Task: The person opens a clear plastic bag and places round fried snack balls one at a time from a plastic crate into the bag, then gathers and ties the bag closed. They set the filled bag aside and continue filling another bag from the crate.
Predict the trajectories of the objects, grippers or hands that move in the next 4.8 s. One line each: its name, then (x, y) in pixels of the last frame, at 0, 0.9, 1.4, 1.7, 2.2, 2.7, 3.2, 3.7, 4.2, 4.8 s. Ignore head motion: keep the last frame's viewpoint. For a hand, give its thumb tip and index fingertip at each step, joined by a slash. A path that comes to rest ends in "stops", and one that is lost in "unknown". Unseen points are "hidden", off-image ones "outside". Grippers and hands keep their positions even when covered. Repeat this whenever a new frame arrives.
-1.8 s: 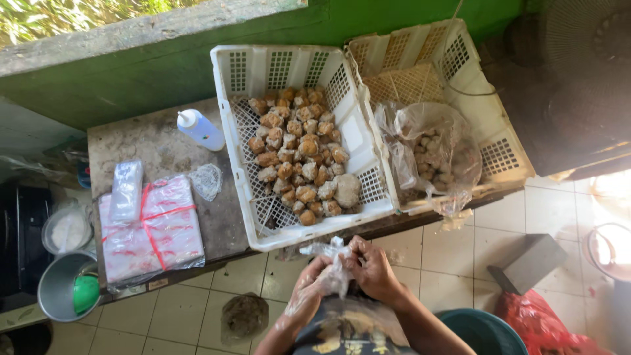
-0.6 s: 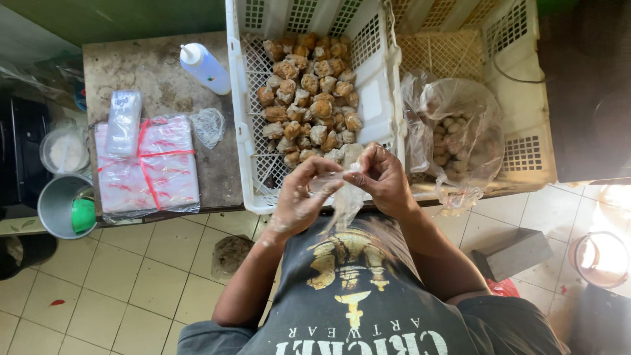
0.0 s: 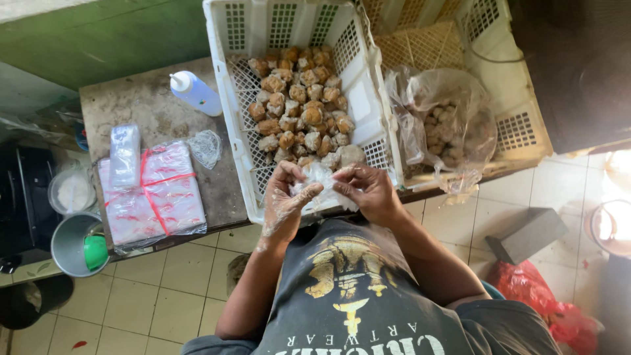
clear plastic glove: (323, 187) (327, 175) (328, 174) (306, 182) (332, 192) (383, 181) (383, 170) (397, 177) (421, 161) (438, 174)
left hand: (319, 187)/(301, 180) (295, 182)/(304, 180) (295, 180)/(295, 186) (322, 182)/(310, 183) (326, 184)/(311, 190) (381, 178)/(375, 175) (393, 200)/(398, 192) (383, 212)/(394, 195) (405, 210)/(416, 198) (415, 222)/(426, 209)
right hand: (333, 188)/(332, 181) (370, 165)/(363, 161) (376, 165)/(368, 157) (377, 173)/(375, 170) (351, 181)/(353, 179) (383, 194)/(383, 179) (405, 189)/(398, 177) (421, 186)/(419, 172) (409, 181)/(425, 146) (471, 183)/(439, 141)

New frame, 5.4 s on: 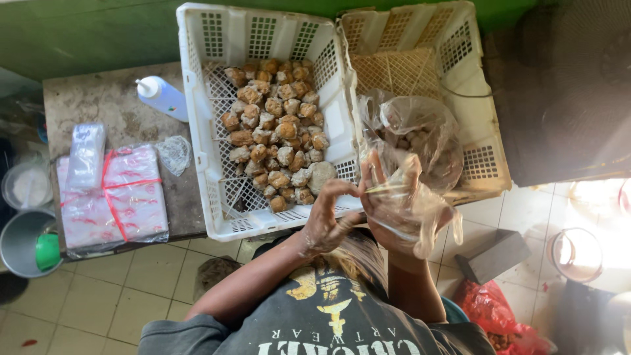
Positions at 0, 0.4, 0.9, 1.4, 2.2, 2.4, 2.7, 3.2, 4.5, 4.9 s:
clear plastic glove: (406, 205) (394, 217) (407, 228) (408, 230) (401, 231) (391, 224) (359, 182) (349, 161) (300, 188) (276, 113)
left hand: (361, 209)/(358, 185) (343, 177)/(355, 180) (346, 184)/(353, 190) (336, 185)/(346, 191) (338, 190)/(346, 196) (339, 198)/(341, 194) (349, 230)/(348, 209) (362, 211)/(360, 192) (249, 198)/(240, 183) (248, 200)/(236, 184)
right hand: (451, 213)/(411, 163) (391, 187)/(364, 177) (398, 208)/(371, 198) (433, 228)/(404, 204) (428, 255)/(395, 202) (422, 239)/(387, 185) (354, 209)/(346, 187) (362, 154)/(338, 138) (297, 196)/(289, 183) (265, 125)/(261, 113)

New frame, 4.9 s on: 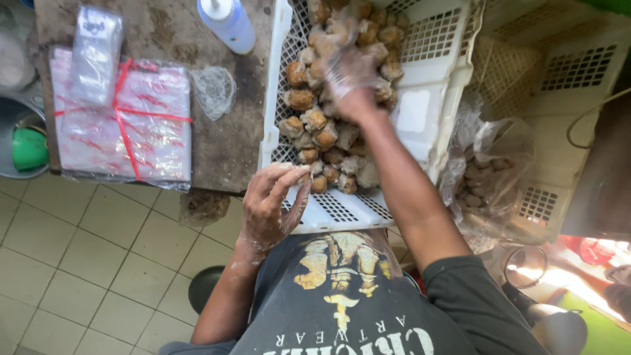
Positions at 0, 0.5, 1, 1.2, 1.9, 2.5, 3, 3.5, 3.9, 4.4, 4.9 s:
clear plastic glove: (345, 67) (385, 126) (358, 145) (359, 139) (365, 219) (350, 74) (359, 104) (386, 72) (410, 17) (387, 87) (237, 89)
left hand: (307, 184)/(304, 168) (296, 186)/(291, 170) (289, 183)/(286, 169) (288, 183)/(286, 169) (344, 214)/(349, 191) (250, 231)/(222, 222) (119, 215)/(100, 208) (35, 200)/(5, 190) (60, 206)/(38, 198) (127, 174)/(114, 161) (38, 148)/(26, 124)
right hand: (326, 78)/(326, 60) (384, 122)/(385, 118) (342, 154)/(351, 130) (344, 147)/(349, 120) (350, 236)/(347, 215) (331, 88)/(329, 60) (347, 107)/(343, 108) (366, 82)/(365, 80) (395, 25)/(408, 23) (381, 82)/(393, 79) unknown

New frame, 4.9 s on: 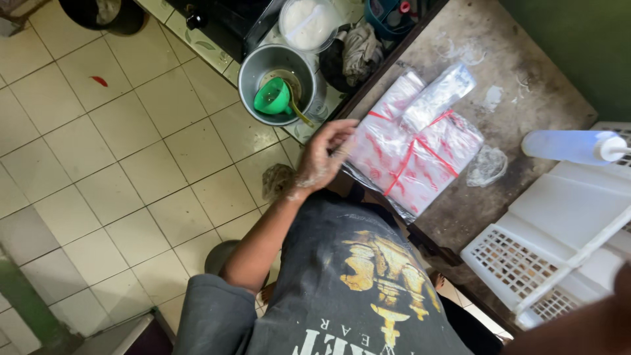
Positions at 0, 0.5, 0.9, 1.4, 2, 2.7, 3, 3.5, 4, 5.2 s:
clear plastic glove: (518, 190) (401, 114) (475, 128) (377, 100) (450, 127) (450, 251) (450, 281) (456, 296) (448, 283) (455, 282)
left hand: (356, 145)/(357, 121) (398, 104)/(396, 103) (455, 129)/(463, 109) (365, 105)/(364, 101) (413, 133)/(416, 106) (395, 168)/(410, 146) (389, 182)/(403, 162) (388, 192)/(398, 173) (370, 182)/(380, 165) (373, 169)/(375, 170)

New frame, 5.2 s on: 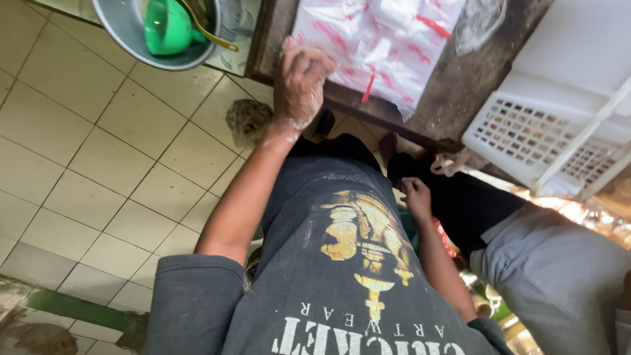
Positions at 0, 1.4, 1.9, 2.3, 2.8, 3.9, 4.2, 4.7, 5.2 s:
narrow pack of clear plastic bags: (398, 10) (398, 10) outside outside outside outside stops
left hand: (328, 67)/(331, 68) (220, 123)/(212, 115) (338, 12)/outside (310, 50)/(294, 23) (349, 45)/outside (424, 77)/(454, 22) (446, 100)/(482, 52) (465, 138)/(503, 101) (575, 203)/(628, 184)
right hand: (405, 176)/(402, 176) (410, 178)/(400, 169) outside outside (458, 24)/outside (524, 194)/(534, 182) (570, 184)/(575, 176) (591, 183)/(617, 181) outside

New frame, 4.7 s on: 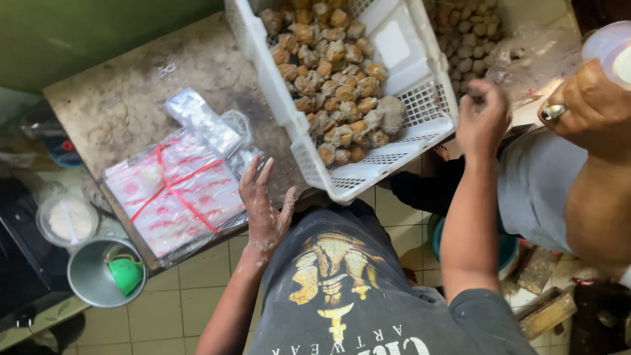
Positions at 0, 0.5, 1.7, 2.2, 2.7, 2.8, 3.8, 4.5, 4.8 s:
clear plastic bag with red print: (527, 67) (573, 47) (376, 43) (382, 62) (409, 26) (416, 19) outside stops
crumpled clear plastic bag: hidden hidden (507, 78) (468, 64) (444, 62) (452, 68) (496, 72) (454, 56) (468, 53)
left hand: (294, 190)/(271, 162) (368, 177)/(350, 152) (304, 47)/(305, 41) (380, 108)/(359, 86) (368, 126)/(375, 68) (378, 122)/(379, 71) (461, 47)/(464, 35) (440, 48)/(436, 55) (454, 77)/(453, 81)
right hand: (460, 102)/(472, 83) (541, 57)/(551, 44) (546, 85)/(525, 58) (487, 71)/(477, 60) (462, 67)/(457, 60) (458, 71)/(458, 55) (563, 83)/(554, 78) (469, 111)/(468, 102) (510, 93)/(505, 86)

